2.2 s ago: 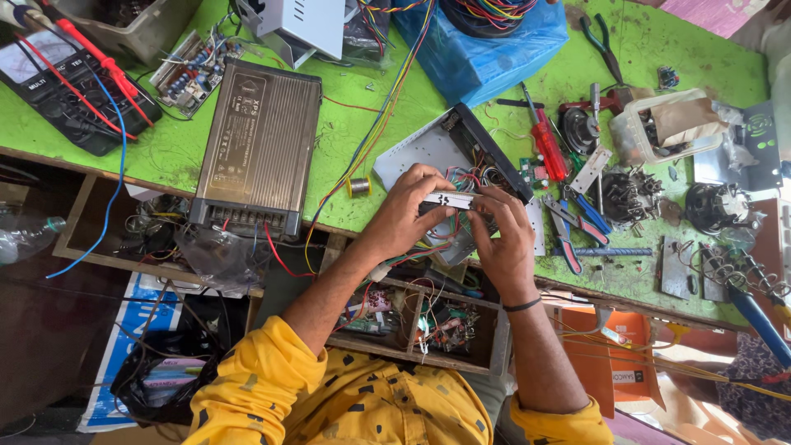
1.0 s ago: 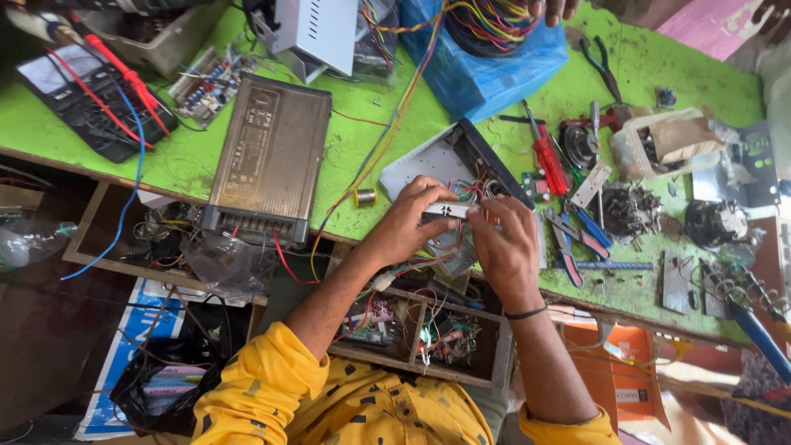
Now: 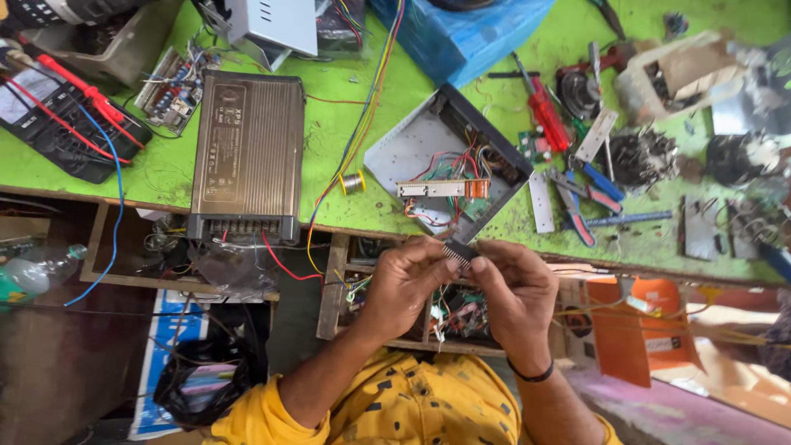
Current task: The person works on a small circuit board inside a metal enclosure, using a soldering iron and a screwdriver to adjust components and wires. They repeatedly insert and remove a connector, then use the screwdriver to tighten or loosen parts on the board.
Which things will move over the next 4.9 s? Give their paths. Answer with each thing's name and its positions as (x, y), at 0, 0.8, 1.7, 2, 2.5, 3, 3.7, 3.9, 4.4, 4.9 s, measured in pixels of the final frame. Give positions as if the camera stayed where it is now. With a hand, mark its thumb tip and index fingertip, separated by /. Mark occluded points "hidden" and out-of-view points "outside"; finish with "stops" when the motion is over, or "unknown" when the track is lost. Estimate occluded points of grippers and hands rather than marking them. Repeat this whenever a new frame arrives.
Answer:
small wired circuit board with metal strip: (442, 189) (442, 189) (442, 189) (442, 189) (442, 189) (442, 189) (460, 194) (465, 193) (473, 196) (481, 175)
black multi-pin chip: (460, 251) (433, 264) (430, 269) (428, 269) (432, 266) (438, 275) (518, 240) (528, 242) (527, 220) (479, 189)
left hand: (455, 265)/(461, 260) (435, 288)/(437, 283) (429, 287)/(431, 275) (430, 288)/(432, 273) (431, 292)/(434, 278) (423, 280)/(420, 271) (433, 206)/(438, 185) (436, 193)/(443, 178) (441, 199)/(447, 181) (458, 192)/(458, 162)
right hand: (479, 260)/(480, 250) (451, 279)/(453, 270) (448, 279)/(450, 271) (445, 280)/(448, 271) (447, 277)/(451, 268) (451, 286)/(456, 272) (525, 250)/(532, 240) (535, 250)/(543, 241) (537, 228)/(549, 219) (485, 199)/(491, 192)

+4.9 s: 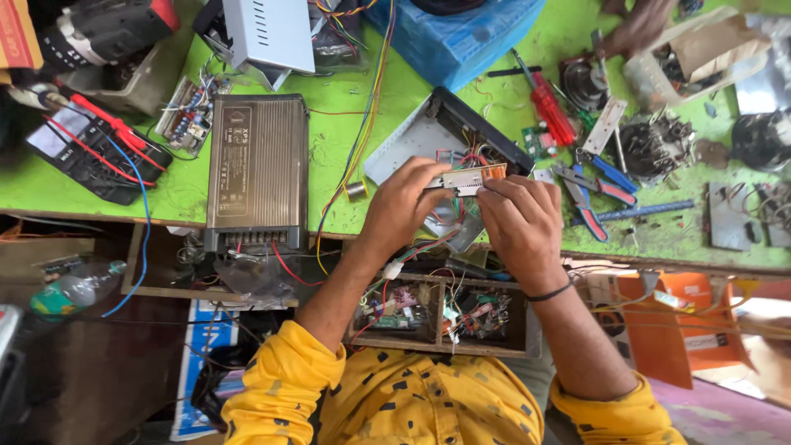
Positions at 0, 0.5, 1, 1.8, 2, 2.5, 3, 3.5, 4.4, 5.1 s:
small wired circuit board with metal strip: (470, 177) (444, 179) (447, 180) (448, 182) (447, 183) (446, 185) (444, 196) stops
left hand: (452, 194)/(449, 164) (458, 198)/(448, 166) (457, 196)/(448, 168) (457, 198)/(448, 172) (456, 198)/(447, 174) (455, 201)/(447, 175) (450, 214)/(447, 185) stops
right hand: (478, 200)/(481, 193) (472, 192)/(472, 183) (474, 192)/(477, 176) (472, 194)/(475, 181) (472, 194)/(474, 182) (473, 198)/(474, 184) (469, 212)/(474, 200) stops

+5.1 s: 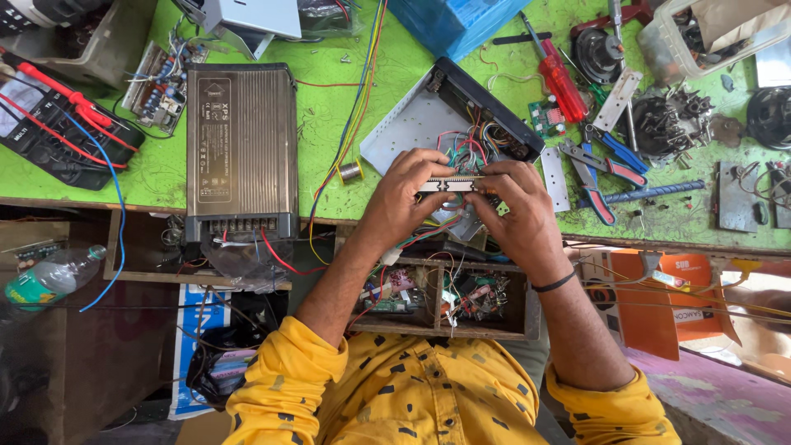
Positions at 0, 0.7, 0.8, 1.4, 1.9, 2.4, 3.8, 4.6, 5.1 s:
small wired circuit board with metal strip: (451, 184) (449, 184) (450, 185) (451, 184) (449, 186) (455, 183) (460, 210) (453, 186) (459, 176)
flat metal plate with holes: (555, 179) (555, 179) (555, 179) (555, 179) (555, 179) (555, 179) (555, 179) (558, 178) (507, 182)
left hand: (453, 200)/(451, 171) (453, 200)/(449, 173) (453, 200)/(449, 173) (453, 200)/(449, 172) (452, 201)/(449, 174) (459, 195)/(454, 167) (457, 227)/(447, 177) (437, 199)/(420, 152) (438, 190)/(419, 146)
right hand: (473, 198)/(480, 185) (476, 199)/(478, 187) (476, 198)/(480, 187) (475, 199)/(481, 188) (474, 201)/(477, 185) (477, 197)/(481, 186) (476, 230)/(492, 198) (550, 199)/(573, 182) (535, 191)/(542, 185)

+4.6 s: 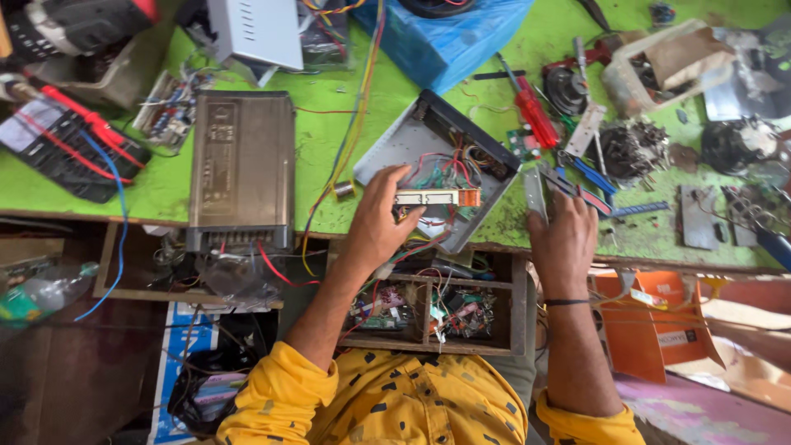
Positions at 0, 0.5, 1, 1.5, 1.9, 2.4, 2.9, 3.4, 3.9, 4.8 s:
small wired circuit board with metal strip: (438, 198) (443, 189) (432, 190) (433, 192) (435, 179) (434, 176) (433, 185) (432, 183) (437, 180) (411, 175)
flat metal plate with holes: (535, 195) (487, 193) (435, 191) (431, 196) (432, 190) (430, 188) (420, 194) (422, 191) (429, 188) (419, 182)
left hand: (423, 210)/(407, 166) (424, 202)/(406, 161) (418, 204)/(417, 176) (417, 210)/(424, 177) (428, 187)/(428, 172) (421, 179)/(426, 170) (414, 188)/(418, 180) (415, 189)/(419, 180) (418, 185)/(422, 178) (396, 178)/(401, 168)
right hand: (528, 215)/(548, 198) (511, 201)/(516, 195) (450, 204)/(449, 192) (454, 215)/(452, 198) (449, 206)/(452, 187) (450, 208)/(454, 188) (456, 257)/(487, 209) (494, 242)/(503, 222) (481, 134)/(489, 129) (323, 77)/(321, 76)

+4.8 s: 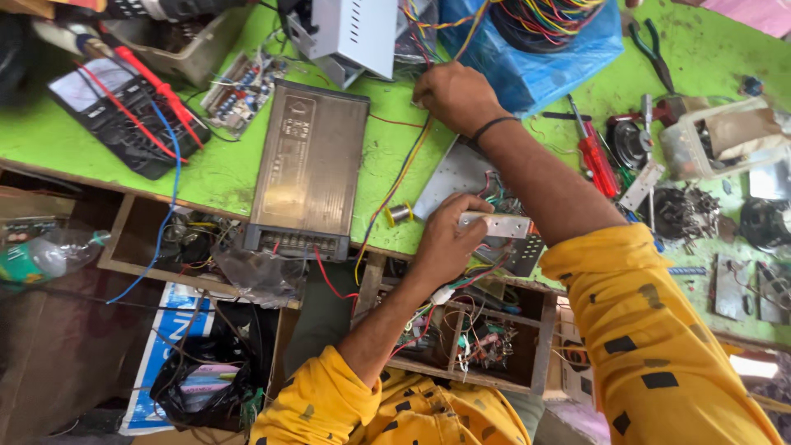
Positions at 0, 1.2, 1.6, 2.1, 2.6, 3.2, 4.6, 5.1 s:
small wired circuit board with metal strip: (497, 220) (513, 219) (508, 219) (514, 221) (517, 229) (511, 235) (521, 230) (519, 230)
flat metal plate with holes: (496, 225) (508, 225) (503, 226) (508, 227) (509, 234) (505, 242) (512, 235) (510, 236)
green-handled screwdriver: hidden hidden hidden hidden hidden hidden (714, 287) (608, 279)
left hand: (481, 221)/(486, 210) (496, 221)/(497, 212) (496, 221)/(497, 213) (494, 222)/(496, 213) (495, 228)/(497, 220) (498, 236)/(498, 226) (499, 229)/(499, 207) (495, 230)/(500, 219)
right hand: (417, 101)/(413, 99) (536, 235)/(541, 224) (536, 241)/(536, 224) (533, 248)/(533, 229) (529, 264)/(539, 240) (534, 246)/(543, 247) (726, 296)/(754, 292) (602, 280)/(627, 267)

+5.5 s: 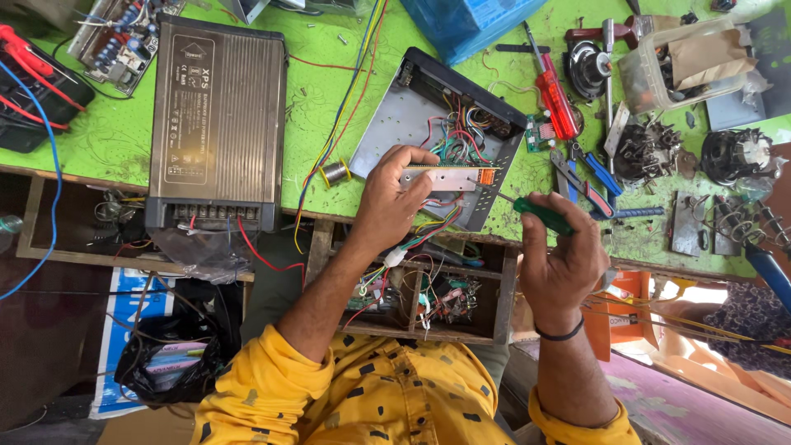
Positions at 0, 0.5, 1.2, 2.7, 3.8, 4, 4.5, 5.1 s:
small wired circuit board with metal strip: (450, 173) (449, 174) (451, 174) (442, 171) (434, 166) (435, 164) (433, 164) (419, 158)
flat metal plate with holes: (442, 179) (442, 181) (443, 179) (440, 178) (427, 171) (427, 168) (426, 170) (422, 164)
green-handled screwdriver: (538, 213) (502, 203) (500, 217) hidden hidden hidden hidden hidden
left hand: (425, 176)/(429, 162) (429, 176)/(433, 166) (429, 172)/(431, 163) (407, 154)/(421, 142) (408, 165)/(417, 139) (410, 165)/(417, 142) (408, 164)/(416, 144) (401, 160)/(411, 137)
right hand: (529, 213)/(556, 199) (480, 217)/(530, 219) (487, 229)/(527, 226) (481, 203)/(473, 176) (443, 197)/(437, 167) (447, 196)/(436, 165) (439, 198)/(434, 166) (305, 18)/(310, 19)

